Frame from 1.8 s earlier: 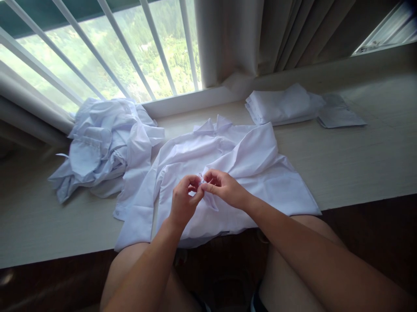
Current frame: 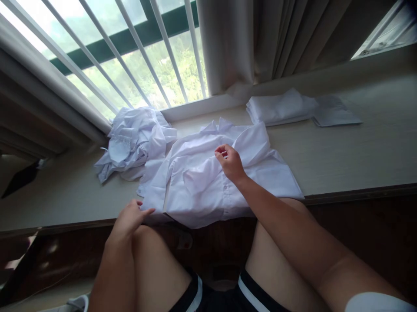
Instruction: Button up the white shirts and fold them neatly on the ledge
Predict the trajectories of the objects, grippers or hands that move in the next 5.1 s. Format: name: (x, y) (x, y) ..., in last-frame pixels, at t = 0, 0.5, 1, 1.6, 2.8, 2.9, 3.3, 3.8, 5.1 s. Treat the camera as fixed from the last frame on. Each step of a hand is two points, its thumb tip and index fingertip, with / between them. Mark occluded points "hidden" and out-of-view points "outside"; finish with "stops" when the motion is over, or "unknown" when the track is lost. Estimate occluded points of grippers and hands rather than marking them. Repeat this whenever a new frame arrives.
white long-sleeved collared shirt: (215, 173) (219, 173) (226, 165) (214, 162) (214, 162) (214, 162) (214, 162) (215, 160) (216, 159)
left hand: (154, 207)/(143, 205) (132, 197)/(127, 203) (187, 159)/(180, 157) (201, 169)/(204, 168) (200, 165)/(200, 166) (199, 165)/(198, 165) (199, 164)/(199, 165) (199, 164)/(200, 163) (198, 164)/(200, 167)
right hand: (216, 152)/(216, 154) (195, 180)/(194, 179) (191, 184)/(191, 165) (198, 163)/(202, 165) (200, 168)/(201, 167) (200, 170)/(199, 167) (199, 169)/(199, 166) (198, 168)/(197, 166) (201, 166)/(204, 162)

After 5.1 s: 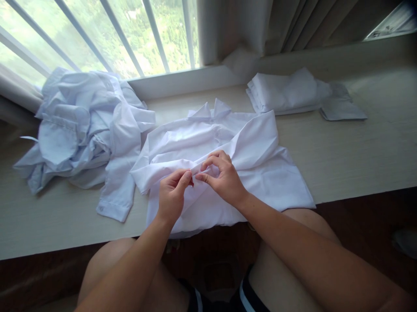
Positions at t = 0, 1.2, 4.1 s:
white long-sleeved collared shirt: (218, 165) (220, 165) (212, 205)
left hand: (192, 174)/(194, 178) (195, 179)/(197, 182) (89, 224)/(88, 210)
right hand: (195, 176)/(201, 169) (197, 176)/(206, 178) unknown

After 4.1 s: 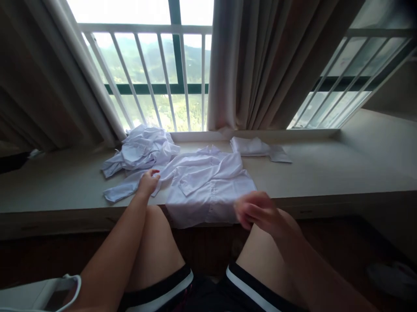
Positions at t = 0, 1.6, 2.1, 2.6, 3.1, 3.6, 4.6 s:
left hand: (159, 175)/(157, 172) (179, 163)/(177, 162) (197, 161)/(198, 156) (195, 157)/(194, 151) (187, 182)/(185, 173) (184, 184)/(185, 177) (180, 166)/(177, 160)

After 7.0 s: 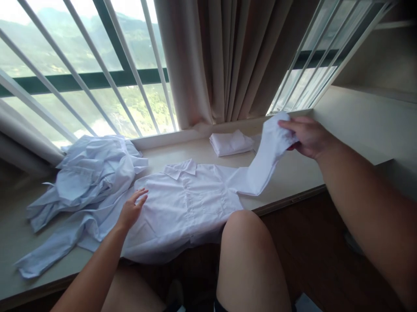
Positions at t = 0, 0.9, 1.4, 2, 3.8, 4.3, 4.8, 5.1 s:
white long-sleeved collared shirt: (186, 210) (180, 213) (184, 210) (196, 205) (197, 204) (194, 211) (205, 199) (202, 200)
left hand: (147, 196)/(149, 191) (144, 199)/(139, 194) (141, 203)/(137, 195) (173, 197)/(169, 188) outside (52, 149)/(48, 144) (196, 156)/(197, 162) (166, 192)/(165, 186)
right hand: (277, 122)/(276, 127) (207, 194)/(208, 182) (220, 199)/(219, 185) (216, 182)/(217, 170) (221, 184)/(220, 176) (220, 181)/(219, 172) (238, 164)/(236, 167) (226, 169)/(229, 171)

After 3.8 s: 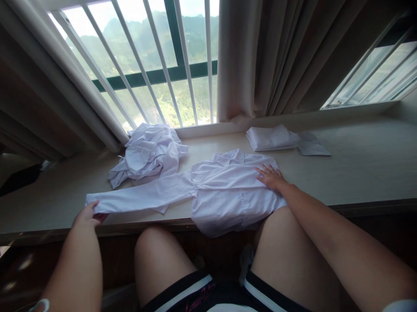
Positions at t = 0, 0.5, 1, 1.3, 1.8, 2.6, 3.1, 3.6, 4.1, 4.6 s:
white long-sleeved collared shirt: (231, 191) (242, 188) (243, 186) (236, 188) (238, 189) (225, 189) (218, 184) (218, 184) (219, 187) (223, 184)
left hand: (100, 193)/(96, 197) (156, 120)/(150, 118) (243, 142)/(241, 149) (206, 174)/(204, 170) (212, 183)/(207, 174) (202, 179)/(197, 169) (195, 165)/(192, 157) (194, 172)/(192, 164) (194, 177)/(192, 168) (195, 163)/(193, 155)
right hand: (257, 176)/(256, 168) (256, 172)/(256, 164) (281, 158)/(276, 161) (265, 161)/(267, 164) (279, 168)/(282, 164) (247, 176)/(248, 165) (236, 162)/(238, 153) (243, 166)/(241, 164) (244, 176)/(242, 167) (246, 169)/(244, 159)

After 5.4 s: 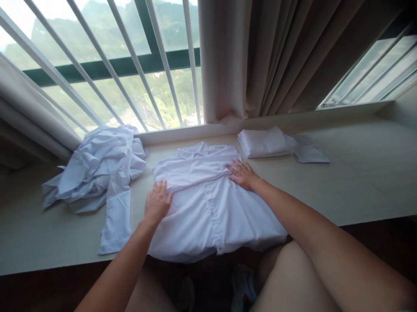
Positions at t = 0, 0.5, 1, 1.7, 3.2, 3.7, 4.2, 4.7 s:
white long-sleeved collared shirt: (210, 199) (202, 210) (204, 208) (210, 271) (200, 243) (200, 203) (198, 207) (201, 216)
left hand: (170, 193)/(165, 181) (157, 211)/(160, 202) unknown

